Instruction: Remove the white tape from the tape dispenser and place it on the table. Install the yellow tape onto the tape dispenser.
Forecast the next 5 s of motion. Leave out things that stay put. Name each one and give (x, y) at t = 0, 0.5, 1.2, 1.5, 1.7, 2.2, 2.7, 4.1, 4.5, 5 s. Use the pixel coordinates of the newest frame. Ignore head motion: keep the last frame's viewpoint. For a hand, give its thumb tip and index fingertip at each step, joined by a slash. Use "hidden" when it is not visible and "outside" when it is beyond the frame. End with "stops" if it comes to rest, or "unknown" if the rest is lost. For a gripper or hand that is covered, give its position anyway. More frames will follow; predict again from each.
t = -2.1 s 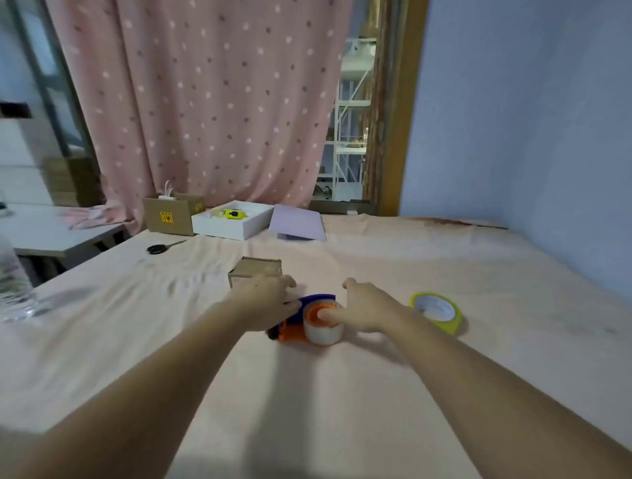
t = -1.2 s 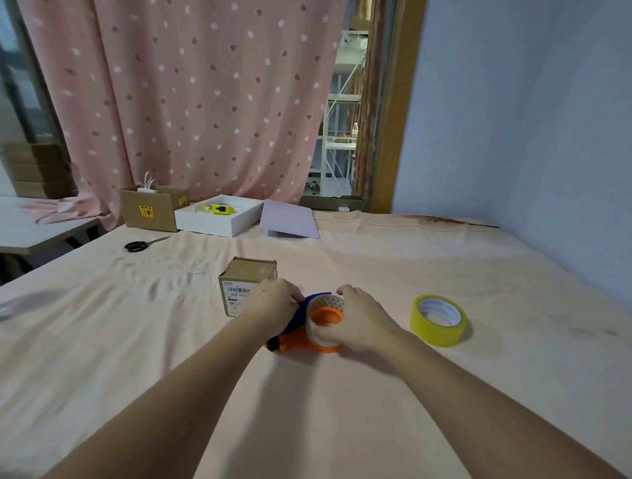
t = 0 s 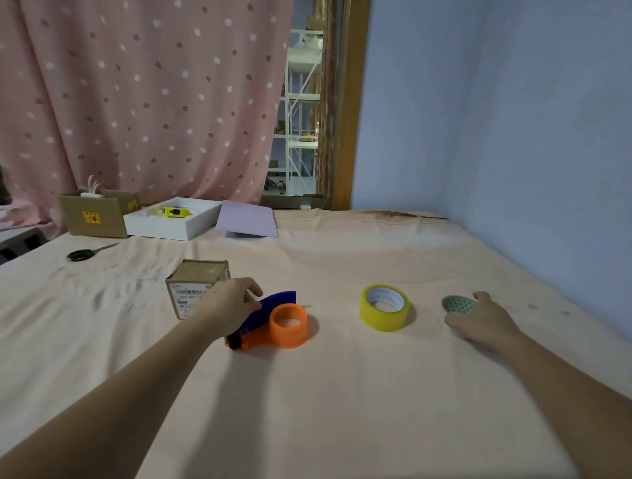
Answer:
yellow tape roll: (384, 307) (384, 307) (384, 296) (366, 280) (349, 288) (338, 302) (338, 317) stops
blue and orange tape dispenser: (267, 322) (280, 321) (316, 314) (317, 315) (320, 317) (315, 318) (316, 313) (316, 310) stops
left hand: (256, 299)/(258, 294) (264, 300)/(268, 307) (301, 295)/(302, 301) (303, 297)/(303, 304) (306, 299)/(305, 306) (307, 299)/(302, 308) (310, 293)/(305, 303) (315, 310)/(309, 295) (305, 305)/(308, 307) (310, 305)/(306, 306)
right hand: (443, 318)/(475, 298) (415, 302)/(427, 268) (372, 310)/(399, 268) (356, 294)/(383, 247) (340, 301)/(366, 252) (331, 316)/(354, 266) (324, 333)/(350, 285) (323, 329)/(348, 299) stops

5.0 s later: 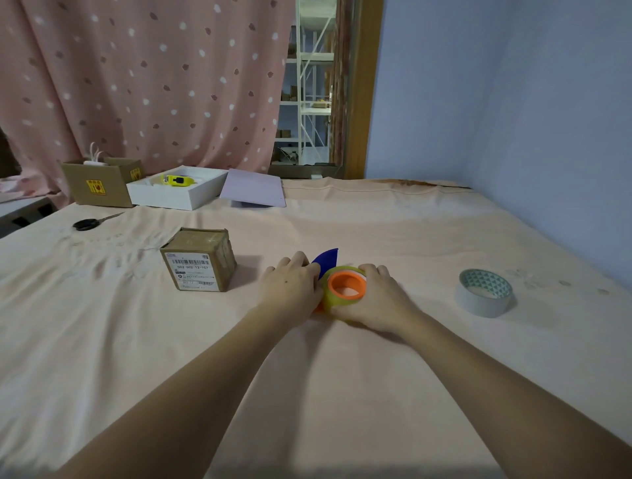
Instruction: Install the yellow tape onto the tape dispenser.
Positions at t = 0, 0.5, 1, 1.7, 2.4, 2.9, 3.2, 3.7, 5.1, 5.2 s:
yellow tape roll: (346, 291) (344, 293) (345, 296) (347, 298) (349, 301) stops
left hand: (314, 278)/(310, 278) (317, 293)/(315, 291) (314, 292)/(309, 291) (316, 292)/(307, 294) (314, 299)/(305, 302) (314, 301)/(308, 302) (310, 304)/(308, 304) (317, 311)/(315, 301) (322, 306)/(312, 304) (317, 307)/(312, 302)
right hand: (329, 307)/(352, 272) (319, 309)/(344, 266) (337, 318)/(333, 270) (326, 308)/(326, 275) (343, 319)/(327, 279) (354, 326)/(327, 285) (332, 319)/(314, 292) (324, 306)/(316, 309) (319, 321)/(319, 299) (313, 316)/(318, 303)

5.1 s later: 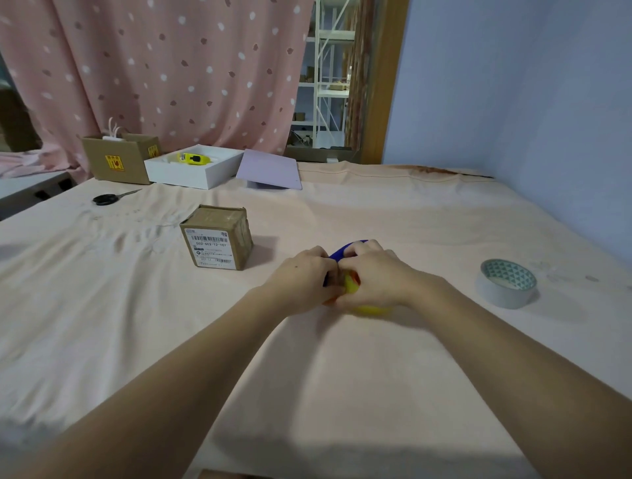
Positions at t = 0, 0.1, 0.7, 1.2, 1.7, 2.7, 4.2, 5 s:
left hand: (339, 289)/(329, 286) (334, 289)/(329, 284) (322, 299)/(323, 263) (312, 295)/(301, 287) (311, 290)/(312, 287) (321, 284)/(319, 282) (320, 278)/(317, 284) (319, 273)/(317, 279)
right hand: (336, 303)/(336, 282) (330, 298)/(335, 286) (340, 285)/(340, 292) (333, 288)/(330, 292) (330, 285)/(326, 286) (330, 277)/(327, 283) (333, 277)/(338, 285) (331, 271)/(343, 285)

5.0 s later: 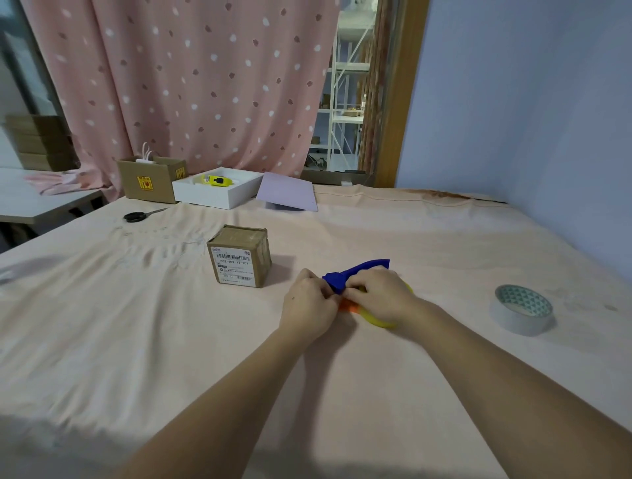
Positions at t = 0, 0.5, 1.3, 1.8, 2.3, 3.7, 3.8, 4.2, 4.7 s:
yellow tape roll: (382, 302) (383, 301) (387, 302) (391, 302) (397, 299) (391, 305) stops
left hand: (335, 293)/(333, 299) (327, 286)/(326, 293) (326, 293)/(328, 293) (302, 295)/(313, 302) (355, 306)/(336, 287) (324, 300)/(313, 295) (324, 306)/(320, 294) (323, 303)/(324, 300) (269, 239)/(265, 226)
right hand: (346, 291)/(358, 305) (344, 295)/(355, 302) (356, 299)/(363, 306) (364, 309)/(358, 300) (359, 304)/(362, 301) (360, 302)/(363, 303) (364, 296)/(364, 303) stops

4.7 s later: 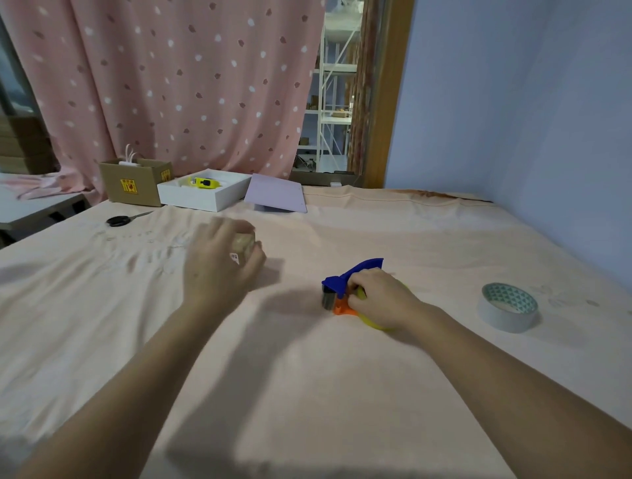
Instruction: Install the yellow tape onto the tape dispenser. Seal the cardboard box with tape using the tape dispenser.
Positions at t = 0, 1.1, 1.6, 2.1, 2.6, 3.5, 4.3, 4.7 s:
yellow tape roll: (380, 305) (384, 303) (393, 299) (413, 278) (408, 260) (400, 266) stops
blue and orange tape dispenser: (354, 288) (361, 293) (370, 286) (397, 254) (391, 239) (374, 251) stops
small cardboard box with white label: (231, 258) (236, 264) (247, 264) (318, 290) (352, 302) (356, 307) stops
left hand: (256, 243)/(251, 229) (232, 271)/(224, 244) (267, 277)/(231, 249) (314, 302)/(302, 271) (347, 327)/(340, 282) (345, 325)/(339, 283) (347, 326)/(338, 280) (338, 307)/(323, 285)
right hand: (354, 298)/(353, 301) (380, 295)/(378, 270) (387, 285)/(398, 279) (413, 265)/(414, 255) (411, 246)/(405, 230) (401, 250)/(382, 218) (400, 252)/(376, 225) (399, 252)/(375, 225)

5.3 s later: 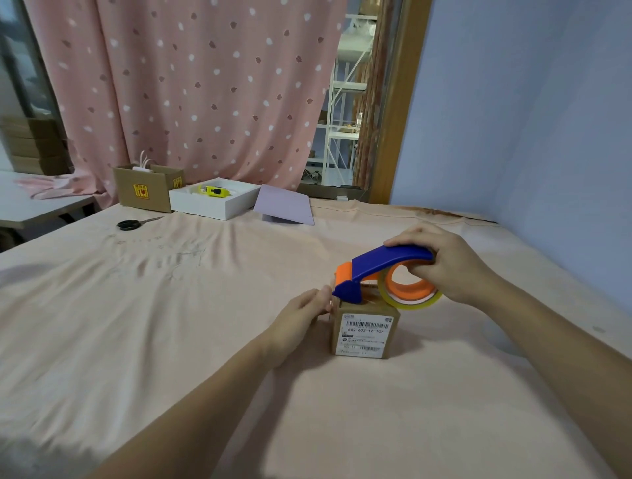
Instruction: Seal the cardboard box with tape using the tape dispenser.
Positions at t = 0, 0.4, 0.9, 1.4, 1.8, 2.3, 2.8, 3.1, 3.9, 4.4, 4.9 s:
yellow tape roll: (410, 282) (410, 282) (411, 283) (411, 283) (413, 279) (411, 283) (411, 284) (418, 289) (425, 286) (427, 283) (428, 304)
blue and orange tape dispenser: (385, 272) (385, 271) (385, 272) (385, 272) (387, 268) (386, 271) (386, 273) (390, 276) (397, 275) (400, 272) (399, 288)
left hand: (332, 287)/(331, 313) (330, 283)/(345, 294) (325, 302)/(337, 309) (333, 294)/(337, 301) (329, 292)/(329, 295) (326, 305)/(323, 302) (374, 323)/(344, 272) (368, 314)/(358, 279) (367, 313)/(360, 287) (364, 315)/(359, 289) (362, 315)/(333, 266)
right hand: (407, 269)/(385, 242) (407, 269)/(384, 240) (407, 268)/(385, 240) (407, 268)/(386, 240) (411, 266)/(391, 237) (409, 270)/(388, 242) (406, 271)/(387, 245) (416, 273)/(394, 252) (423, 272)/(398, 249) (424, 270)/(401, 248) (412, 294)/(393, 258)

